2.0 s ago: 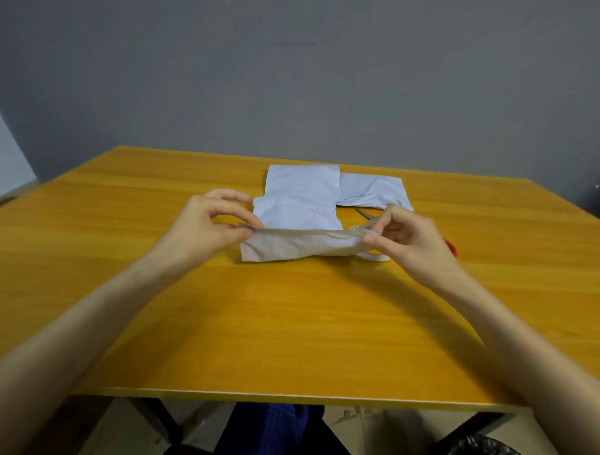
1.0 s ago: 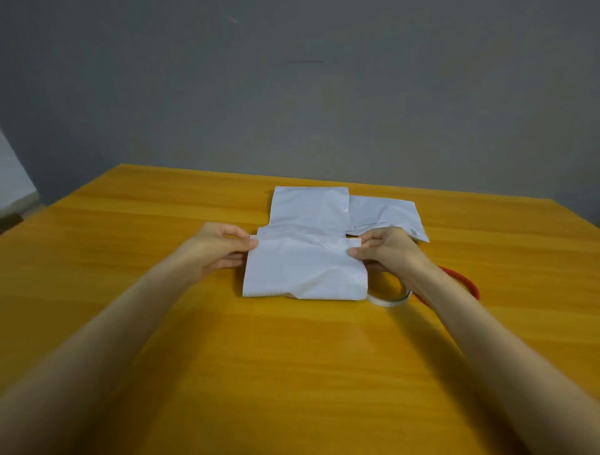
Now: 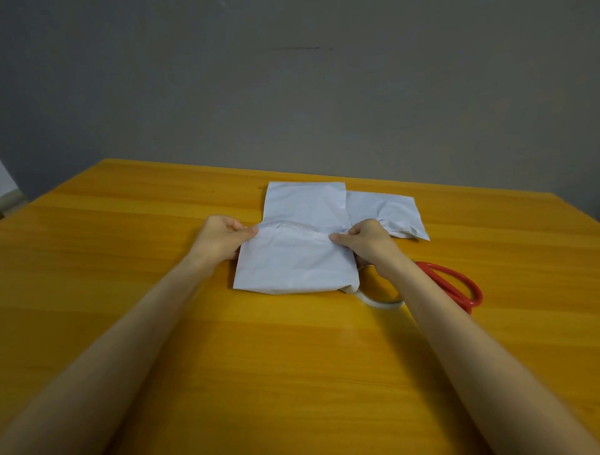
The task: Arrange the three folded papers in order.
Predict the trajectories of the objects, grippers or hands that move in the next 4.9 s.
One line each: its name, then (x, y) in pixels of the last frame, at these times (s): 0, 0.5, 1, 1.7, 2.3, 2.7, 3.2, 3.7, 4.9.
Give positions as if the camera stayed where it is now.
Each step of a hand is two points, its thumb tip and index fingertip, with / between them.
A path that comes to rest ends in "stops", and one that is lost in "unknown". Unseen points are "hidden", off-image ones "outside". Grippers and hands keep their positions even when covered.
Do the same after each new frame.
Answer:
folded white paper with crumpled flap: (296, 258) (296, 257) (296, 257) (296, 257) (295, 257) (296, 259) (297, 266) (297, 278) (293, 290)
left hand: (257, 224)/(249, 233) (259, 228)/(249, 238) (265, 231)/(250, 244) (273, 232)/(248, 239) (264, 233)/(254, 235) (259, 234)/(246, 229) (260, 251)/(247, 237) (240, 239)/(236, 268) (238, 281)/(222, 282)
right hand: (329, 234)/(347, 244) (327, 238)/(350, 244) (326, 242)/(351, 244) (327, 249)/(358, 248) (336, 247)/(355, 247) (343, 242)/(348, 250) (338, 251)/(349, 251) (326, 235)/(336, 246) (307, 244)/(316, 219)

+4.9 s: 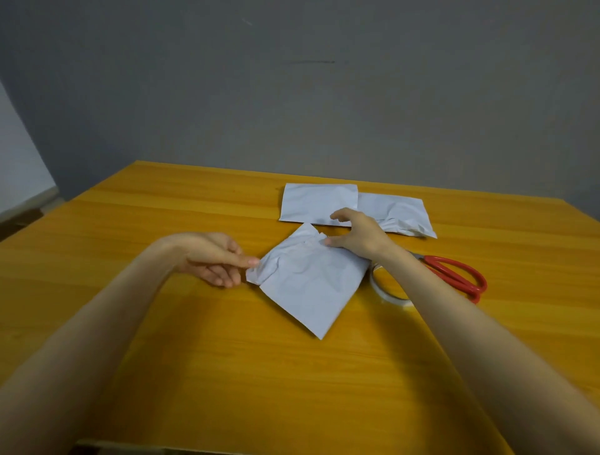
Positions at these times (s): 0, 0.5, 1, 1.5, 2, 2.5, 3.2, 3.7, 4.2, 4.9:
folded white paper with crumpled flap: (309, 278) (309, 276) (294, 274) (290, 272) (305, 250) (304, 249) (308, 245) (303, 244) stops
left hand: (262, 266)/(246, 268) (295, 251)/(285, 249) (268, 235)/(238, 221) (267, 237)/(258, 245) (290, 245)/(277, 244) (295, 252)/(271, 233) (278, 257)/(282, 253) (273, 257)/(270, 254) (272, 246)/(276, 247) (266, 252)/(266, 248)
right hand: (322, 237)/(330, 216) (341, 251)/(359, 275) (322, 260)/(346, 270) (317, 293)/(342, 324) (326, 244)/(333, 252) (310, 242)/(349, 221) (344, 242)/(360, 224) (330, 232)/(339, 191) (259, 271)/(266, 241) (266, 272)/(274, 248)

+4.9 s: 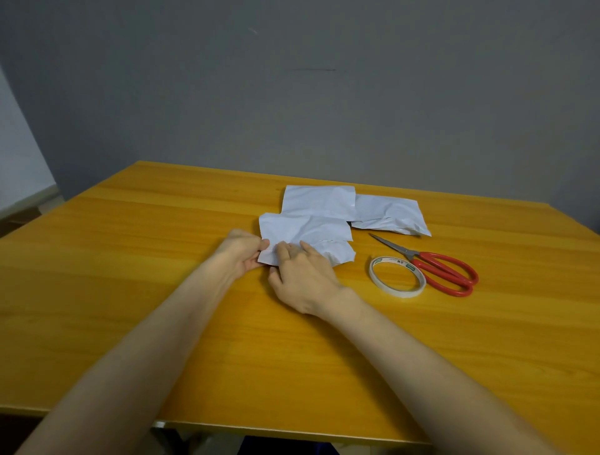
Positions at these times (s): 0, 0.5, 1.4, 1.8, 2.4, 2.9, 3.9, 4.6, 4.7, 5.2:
folded white paper with crumpled flap: (305, 238) (306, 238) (304, 238) (299, 239) (292, 240) (290, 236) (289, 238) (230, 220) (226, 214) (247, 196)
left hand: (269, 246)/(269, 243) (267, 247)/(264, 244) (268, 248)/(262, 243) (265, 246)/(261, 243) (265, 236)/(262, 238) (231, 204)/(230, 201) (312, 257)/(303, 226) (246, 242)/(247, 207) (241, 234)/(243, 202) (262, 217)/(262, 187)
right hand: (270, 264)/(278, 242) (282, 263)/(297, 234) (307, 248)/(317, 241) (322, 256)/(331, 254) (305, 247)/(315, 220) (298, 254)/(302, 225) (304, 255)/(310, 227) (281, 215)/(279, 210) (295, 212)/(298, 197) (303, 204)/(306, 191)

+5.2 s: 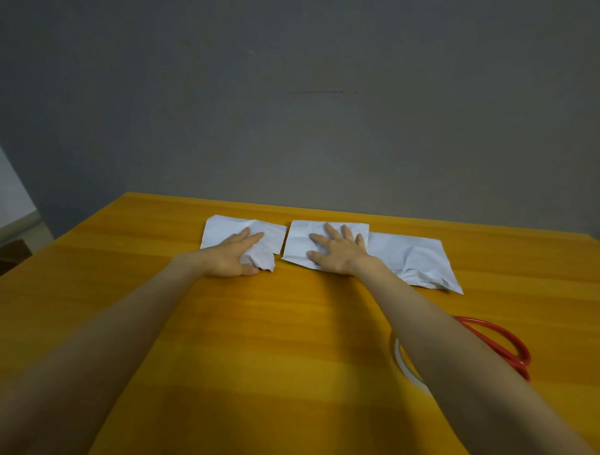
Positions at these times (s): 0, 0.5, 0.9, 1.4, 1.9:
folded white paper with crumpled flap: (244, 241) (251, 257) (248, 261) stops
smooth folded white paper: (325, 246) (330, 271) (335, 275) (334, 265) (342, 275)
wrinkled folded white paper: (412, 262) (412, 262) (403, 260) (412, 270) (420, 277)
left hand: (260, 269)/(261, 230) (288, 299)/(278, 234) (345, 315)/(350, 264) (356, 293)/(359, 258) (450, 400)/(440, 372)
right hand: (309, 251)/(311, 231) (312, 273)/(315, 247) (385, 270)/(389, 246) (388, 288)/(387, 269) (463, 304)/(480, 320)

